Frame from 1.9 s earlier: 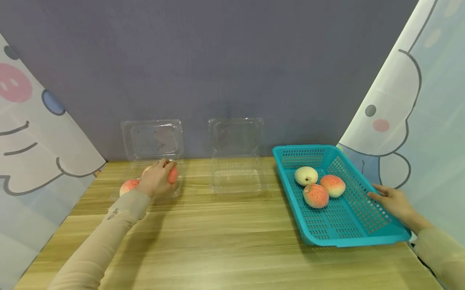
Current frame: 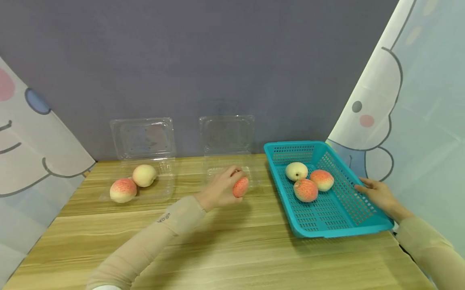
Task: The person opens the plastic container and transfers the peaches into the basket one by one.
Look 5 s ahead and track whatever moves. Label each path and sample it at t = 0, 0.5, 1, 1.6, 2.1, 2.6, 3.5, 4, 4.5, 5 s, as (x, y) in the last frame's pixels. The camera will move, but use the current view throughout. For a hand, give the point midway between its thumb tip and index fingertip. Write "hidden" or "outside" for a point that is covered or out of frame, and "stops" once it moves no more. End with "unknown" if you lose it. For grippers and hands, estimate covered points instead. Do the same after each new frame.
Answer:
red-orange peach: (239, 186) (280, 187) (309, 196) (313, 203) (313, 207) (313, 210) (311, 211) (311, 211) (309, 210) (305, 206)
left hand: (245, 189) (288, 191) (318, 203) (323, 211) (321, 216) (321, 221) (320, 221) (321, 221) (328, 216) (330, 207)

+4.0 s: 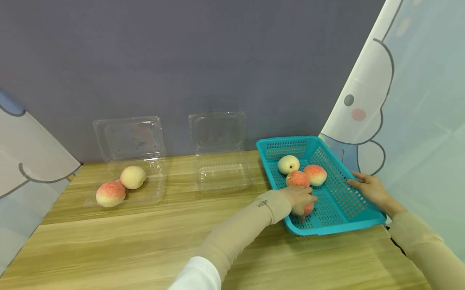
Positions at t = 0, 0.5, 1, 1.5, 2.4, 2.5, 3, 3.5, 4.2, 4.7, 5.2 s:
pink and yellow peach: (110, 194) (110, 194) (110, 194) (110, 194) (110, 194) (110, 194) (110, 194) (115, 191) (115, 190) (120, 189) (120, 190)
left hand: (315, 217) (322, 212) (324, 203) (292, 203) (202, 201) (191, 198) (140, 178) (118, 186) (116, 190) (122, 193) (122, 192)

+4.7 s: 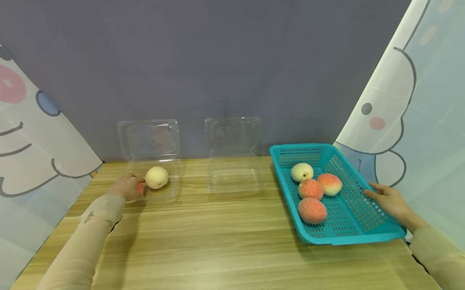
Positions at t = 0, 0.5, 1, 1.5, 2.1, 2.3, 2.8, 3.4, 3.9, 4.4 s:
pink and yellow peach: (138, 188) (138, 188) (137, 187) (136, 185) (141, 182) (146, 182) (158, 184) (169, 184) (186, 185) (208, 188)
left hand: (139, 191) (140, 190) (137, 188) (136, 187) (142, 183) (148, 183) (161, 185) (174, 186) (193, 189) (214, 191)

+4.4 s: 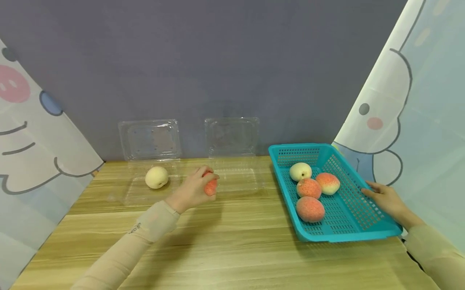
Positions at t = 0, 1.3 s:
pink and yellow peach: (208, 185) (289, 183)
left hand: (214, 189) (298, 190)

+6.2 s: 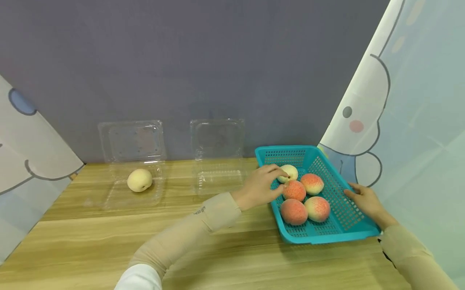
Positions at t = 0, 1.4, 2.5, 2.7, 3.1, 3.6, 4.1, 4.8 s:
pale yellow peach: (139, 180) (139, 180) (140, 182) (139, 182) (139, 183) (139, 183) (139, 182) (162, 182)
left hand: (288, 183) (155, 175) (142, 187) (144, 187) (138, 189) (136, 187) (138, 186) (155, 180)

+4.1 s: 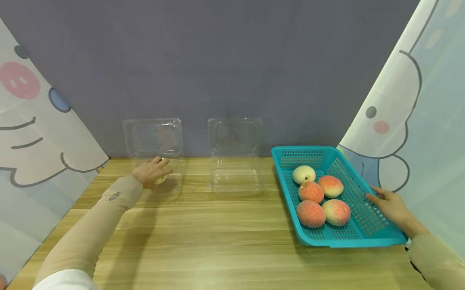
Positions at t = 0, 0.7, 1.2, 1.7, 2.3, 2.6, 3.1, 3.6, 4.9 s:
pale yellow peach: (160, 176) (183, 177) (203, 177) (234, 176) (269, 175) (283, 177) (299, 177) (300, 181) (301, 182)
left hand: (157, 180) (174, 175) (206, 181) (239, 184) (277, 185) (291, 185) (307, 183) (310, 184) (304, 190)

